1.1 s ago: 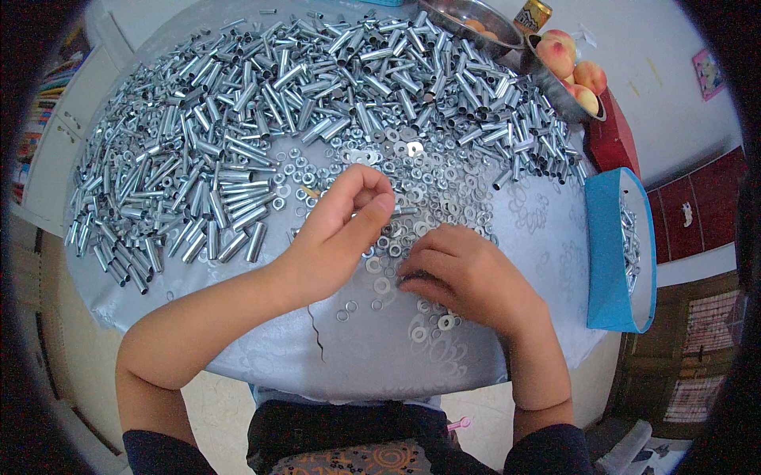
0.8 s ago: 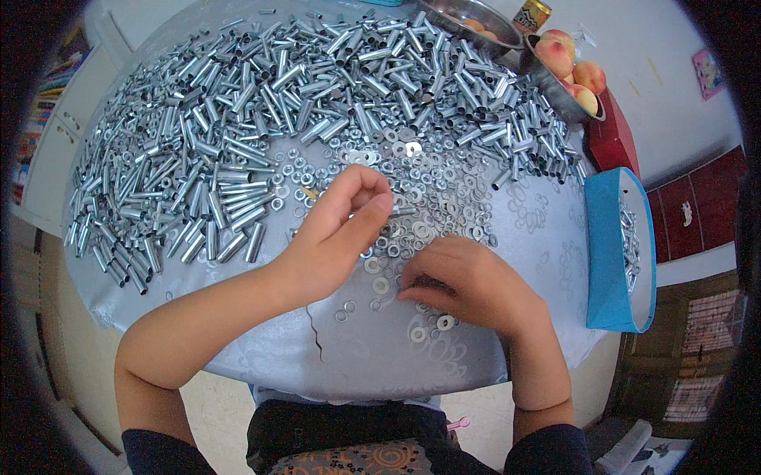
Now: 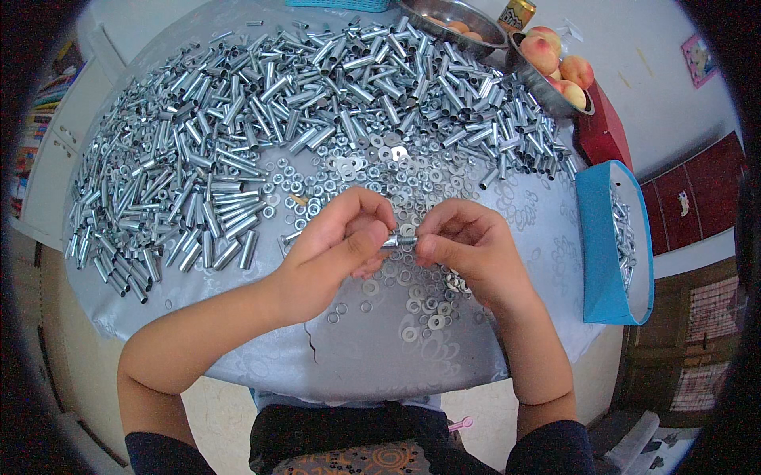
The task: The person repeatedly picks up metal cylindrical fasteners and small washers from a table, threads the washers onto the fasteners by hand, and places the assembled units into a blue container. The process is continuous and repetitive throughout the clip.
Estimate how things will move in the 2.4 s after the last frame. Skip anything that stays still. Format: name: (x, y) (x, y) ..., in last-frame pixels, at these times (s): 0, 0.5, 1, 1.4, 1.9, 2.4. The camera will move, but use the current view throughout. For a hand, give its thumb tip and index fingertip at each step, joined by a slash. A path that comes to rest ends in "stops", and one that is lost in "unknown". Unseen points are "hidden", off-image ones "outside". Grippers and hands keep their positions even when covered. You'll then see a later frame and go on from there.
metal sleeve anchor bolt: (394, 240) (391, 251) (371, 257) (344, 234) (369, 227) (377, 241)
flat metal washer: (415, 241) (412, 251) (387, 265) (354, 235) (386, 228) (390, 240)
left hand: (383, 226)/(391, 224) (384, 227)/(392, 231) (370, 203)/(382, 234) (352, 188)/(350, 229) (356, 183)/(374, 219) (373, 206)/(379, 231)
right hand: (421, 245)/(422, 233) (416, 247)/(416, 236) (390, 285)/(388, 250) (398, 268)/(387, 242) (413, 250)/(417, 226) (409, 258)/(412, 231)

